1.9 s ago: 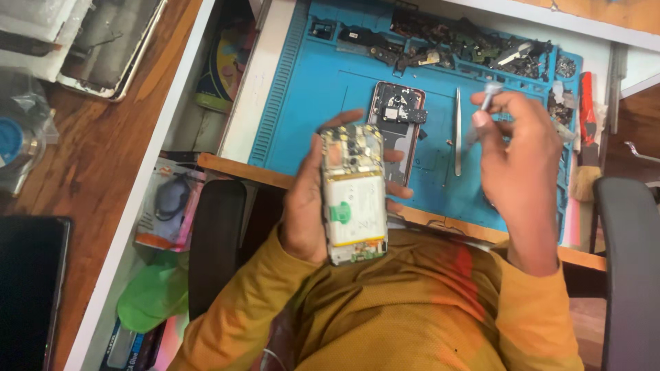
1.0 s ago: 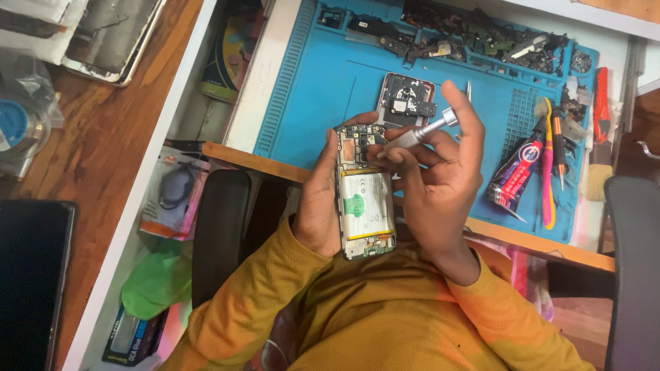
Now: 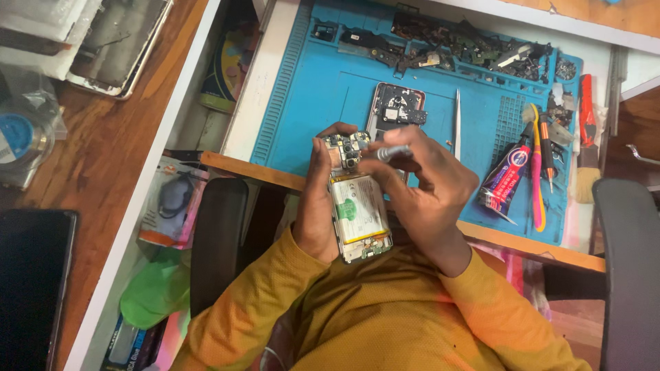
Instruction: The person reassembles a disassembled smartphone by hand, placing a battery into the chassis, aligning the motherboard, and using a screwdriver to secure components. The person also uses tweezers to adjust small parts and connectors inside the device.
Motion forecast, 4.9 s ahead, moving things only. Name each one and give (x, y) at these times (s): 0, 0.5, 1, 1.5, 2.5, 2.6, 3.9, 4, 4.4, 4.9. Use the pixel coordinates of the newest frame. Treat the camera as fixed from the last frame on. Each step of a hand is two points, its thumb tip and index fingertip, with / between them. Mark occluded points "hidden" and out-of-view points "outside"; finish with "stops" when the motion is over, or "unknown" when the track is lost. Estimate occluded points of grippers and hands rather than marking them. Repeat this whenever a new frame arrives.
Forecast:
silver precision screwdriver: (385, 155) (383, 153) (391, 142) (419, 121) (399, 117) (397, 124) (406, 118) (405, 120) (431, 108) (436, 115)
left hand: (312, 140)/(350, 131) (306, 130)/(355, 122) (308, 136)/(356, 127) (309, 133)/(361, 121) (316, 139)/(367, 132) (317, 139)/(368, 131) (313, 137)/(368, 131) (313, 137)/(368, 130) (314, 138)/(370, 130) (309, 137)/(366, 125)
right hand: (365, 158)/(390, 129) (409, 150)/(391, 118) (384, 154)/(435, 95) (428, 125)/(457, 82) (397, 116)/(407, 84) (420, 113)/(413, 81) (405, 124)/(439, 74) (408, 119)/(434, 77) (425, 112)/(472, 56) (432, 110)/(435, 105)

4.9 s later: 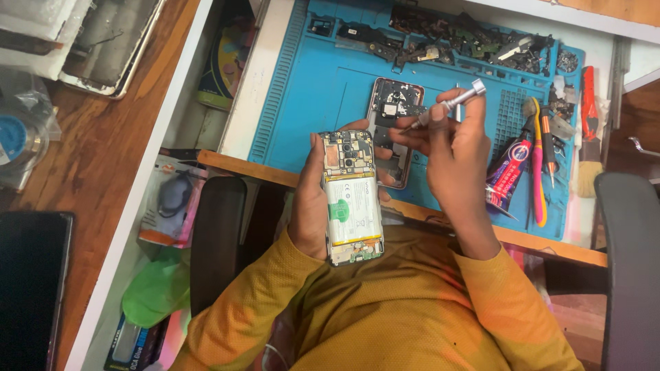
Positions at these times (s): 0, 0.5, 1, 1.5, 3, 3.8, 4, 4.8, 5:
open smartphone chassis with white battery: (352, 198) (352, 197) (352, 197) (353, 198) (338, 191) stops
silver precision screwdriver: (439, 110) (449, 104) (401, 133) (393, 142) (434, 137) (438, 133) (433, 136) (456, 129) (455, 128)
phone motherboard: (349, 153) (349, 152) (349, 153) (348, 152) (334, 146) stops
left hand: (308, 134)/(367, 121) (310, 134)/(368, 122) (311, 134)/(369, 123) (312, 134)/(369, 124) (294, 129)/(355, 117) stops
right hand: (435, 105)/(438, 100) (444, 105)/(473, 79) (387, 137)/(437, 80) (379, 147)/(425, 96) (436, 127)/(432, 128) (444, 122)/(435, 124) (439, 125)/(430, 125) (472, 115)/(458, 116) (468, 117)/(454, 121)

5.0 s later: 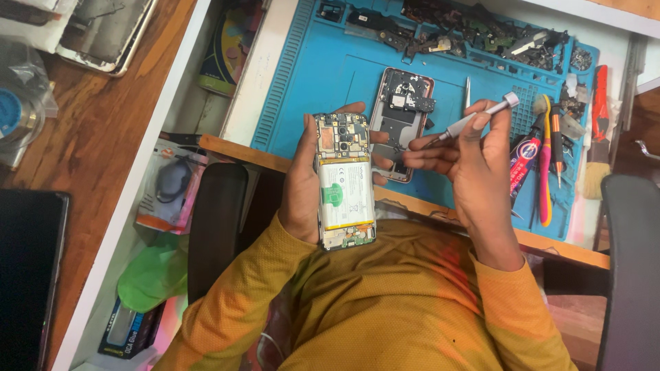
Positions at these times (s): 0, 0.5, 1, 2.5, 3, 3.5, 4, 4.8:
open smartphone chassis with white battery: (344, 182) (354, 188) (359, 197) (353, 188) stops
silver precision screwdriver: (469, 123) (492, 122) (495, 127) (483, 152) stops
metal tweezers: (467, 96) (467, 96) (467, 96) (480, 75) (441, 148) (433, 171) (431, 173) (425, 172)
phone motherboard: (342, 135) (356, 144) (366, 154) (360, 145) stops
left hand: (302, 117)/(365, 107) (308, 122)/(377, 114) (341, 130)/(389, 130) (315, 118)/(386, 121) (319, 122)/(388, 127) (318, 123)/(387, 125) stops
right hand: (482, 111)/(466, 115) (504, 120)/(490, 119) (500, 116)/(489, 110) (481, 72)/(489, 70) (423, 140)/(432, 129) (422, 173)/(427, 156) (419, 177)/(420, 158) (410, 170)/(411, 154)

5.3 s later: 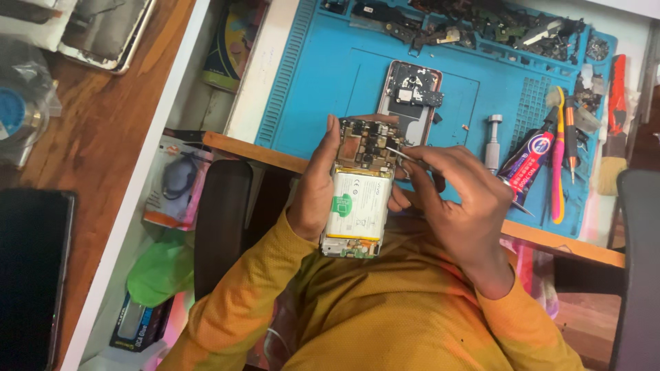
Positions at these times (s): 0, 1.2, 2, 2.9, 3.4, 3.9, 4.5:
metal tweezers: (423, 165) (439, 137) stops
phone motherboard: (368, 144) (376, 160) (372, 157) (370, 158) (370, 159) (370, 156) (379, 176)
left hand: (322, 118)/(394, 122) (343, 141)/(401, 123) (343, 127)/(401, 122) (333, 117)/(400, 120) (327, 114)/(396, 117) (329, 115)/(399, 117) (348, 126)/(397, 117)
right hand: (413, 163)/(415, 147) (402, 170)/(417, 139) (401, 162)/(413, 137) (402, 162)/(416, 141) (399, 162)/(414, 145) (405, 164)/(419, 151) (406, 187)/(414, 188)

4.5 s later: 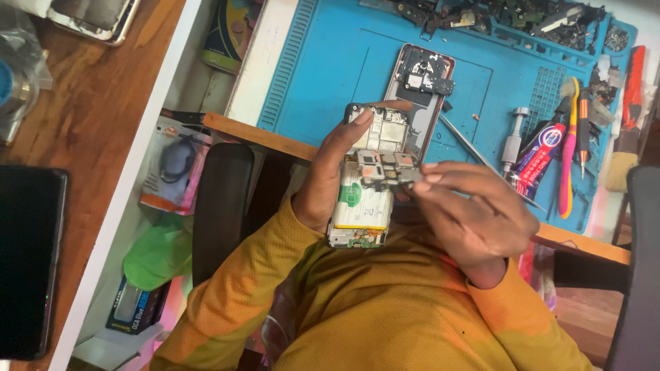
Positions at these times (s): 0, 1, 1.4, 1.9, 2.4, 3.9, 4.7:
open smartphone chassis with white battery: (368, 176) (358, 169) (349, 162) (346, 160) stops
phone motherboard: (388, 168) (366, 188) (358, 181) (354, 179) (352, 179) (359, 184) (358, 177)
small black phone part: hidden hidden hidden (423, 126) hidden (395, 199) hidden
left hand: (358, 114)/(409, 107) (369, 124)/(378, 89) (359, 118)/(365, 78) (356, 114)/(360, 75) (355, 115)/(359, 76) (356, 123)/(354, 79) (361, 114)/(355, 69)
right hand: (416, 181)/(425, 182) (414, 189)/(417, 171) (458, 108)/(462, 88) (429, 125)/(428, 112) (398, 107)/(405, 101) (409, 207)/(405, 195) (441, 158)/(438, 142)

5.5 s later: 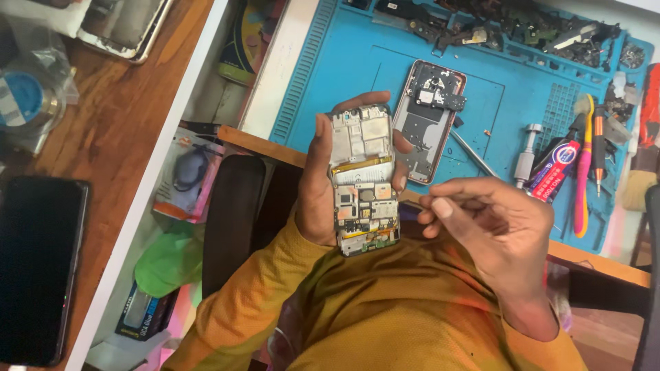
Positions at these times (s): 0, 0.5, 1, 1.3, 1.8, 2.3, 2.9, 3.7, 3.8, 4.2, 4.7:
open smartphone chassis with white battery: (363, 180) (385, 187) (379, 184) (374, 182) (369, 179) (365, 179) stops
phone motherboard: (366, 206) (386, 217) (381, 210) (375, 206) stops
small black phone part: (412, 199) (427, 199) (422, 202) (412, 211) (396, 217) (387, 219) (386, 217) (392, 214) (393, 213) (395, 212) hidden
left hand: (314, 117)/(384, 102) (338, 124)/(411, 121) (334, 120)/(404, 113) (328, 117)/(393, 110) (330, 125)/(385, 103) (345, 123)/(376, 103) (347, 122)/(379, 103) (341, 124)/(365, 106) (342, 125)/(363, 105) (342, 125)/(363, 105) (350, 128)/(363, 104)
right hand: (441, 201)/(436, 189) (459, 199)/(455, 179) (447, 209)/(443, 187) (430, 227)/(428, 208) (399, 234)/(400, 217) (395, 229)/(396, 214) (394, 229)/(399, 209) (397, 225)/(401, 216) (398, 224)/(400, 221) (398, 217)/(418, 204) (398, 216)/(410, 216)

